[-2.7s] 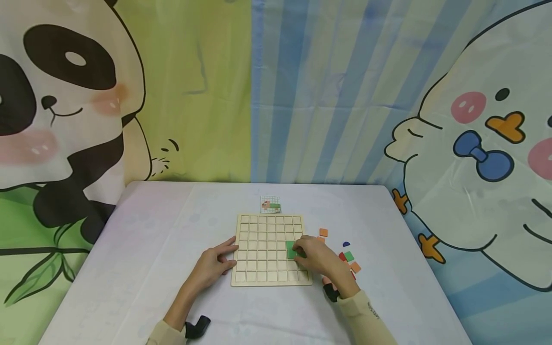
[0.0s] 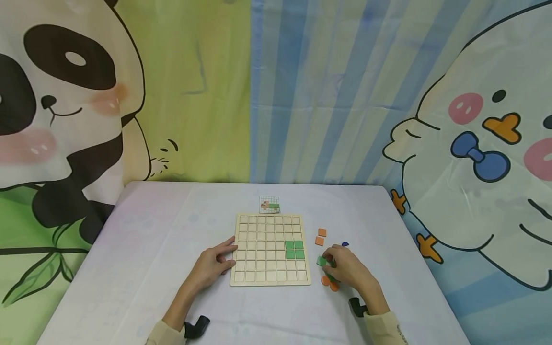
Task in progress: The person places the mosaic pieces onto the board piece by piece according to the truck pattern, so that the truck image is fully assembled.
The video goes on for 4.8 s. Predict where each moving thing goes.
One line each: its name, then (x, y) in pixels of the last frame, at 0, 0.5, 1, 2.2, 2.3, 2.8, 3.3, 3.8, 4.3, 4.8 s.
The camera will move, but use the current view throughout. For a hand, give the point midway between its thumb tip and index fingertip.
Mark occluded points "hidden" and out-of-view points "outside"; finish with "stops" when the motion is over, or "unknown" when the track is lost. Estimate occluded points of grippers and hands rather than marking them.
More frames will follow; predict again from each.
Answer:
green square mosaic tile: (322, 262) (321, 262) (321, 261) (309, 255) (307, 254) (301, 252) (293, 253) (286, 253) (282, 253) (281, 253)
right hand: (322, 267) (321, 267) (321, 266) (309, 258) (308, 258) (301, 255) (294, 257) (286, 257) (281, 257) (280, 257)

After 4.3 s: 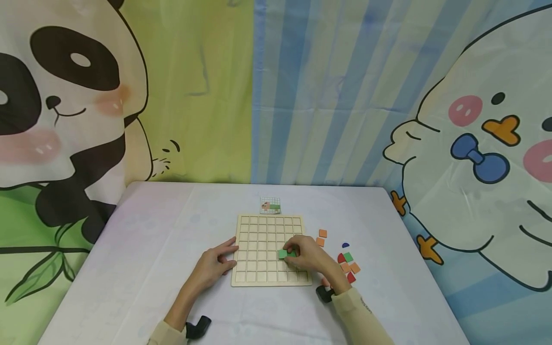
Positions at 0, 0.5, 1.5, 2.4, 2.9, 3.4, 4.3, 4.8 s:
right hand: (282, 257) (281, 258) (299, 254) (344, 257) (349, 258) stops

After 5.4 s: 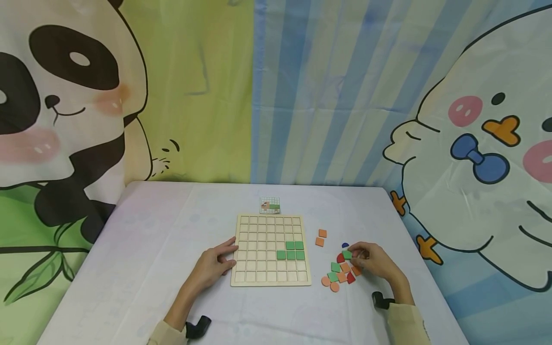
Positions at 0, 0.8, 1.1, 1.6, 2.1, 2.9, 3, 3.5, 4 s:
green square mosaic tile: (347, 255) (337, 249) (333, 247) (326, 246) (318, 247) (309, 244) (307, 244) (302, 244) (296, 245)
right hand: (349, 258) (339, 252) (334, 251) (327, 250) (319, 250) (309, 247) (308, 247) (302, 247) (297, 248)

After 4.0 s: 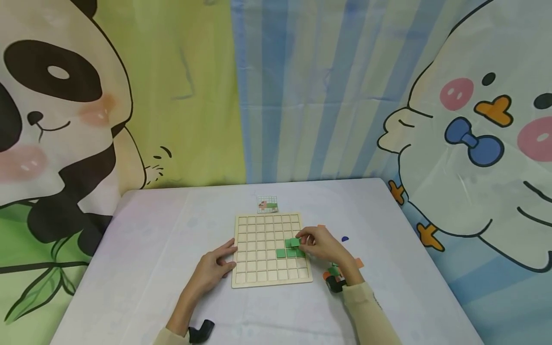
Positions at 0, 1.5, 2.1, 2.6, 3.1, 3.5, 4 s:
green square mosaic tile: (295, 242) (283, 244) stops
right hand: (296, 246) (283, 246) (281, 246) (281, 245) (280, 245) (283, 245) (306, 246)

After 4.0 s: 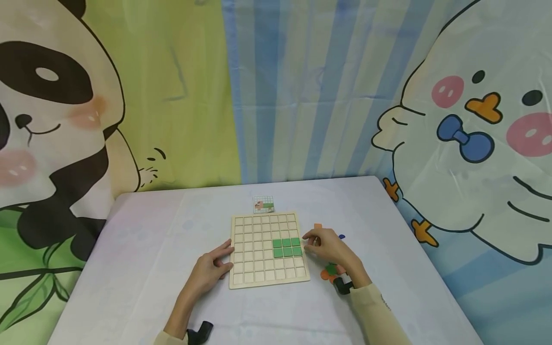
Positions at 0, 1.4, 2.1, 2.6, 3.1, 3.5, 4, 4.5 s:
green square mosaic tile: hidden (332, 259) (331, 257) (331, 257) (331, 255) (327, 251) (316, 249) (308, 247)
right hand: (303, 245) (334, 262) (333, 261) (334, 262) (333, 260) (329, 255) (317, 252) (309, 250)

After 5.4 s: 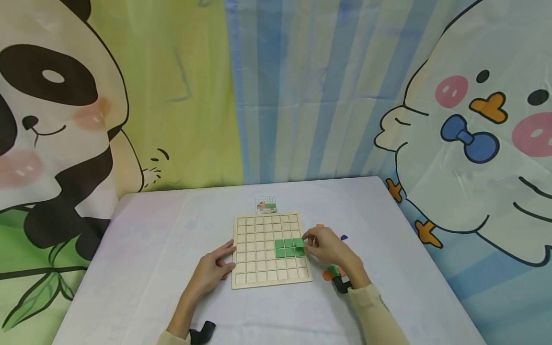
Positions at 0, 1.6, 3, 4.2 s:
green square mosaic tile: (299, 243) (279, 243) (270, 244) (270, 245)
right hand: (301, 245) (279, 245) (270, 247) (276, 247)

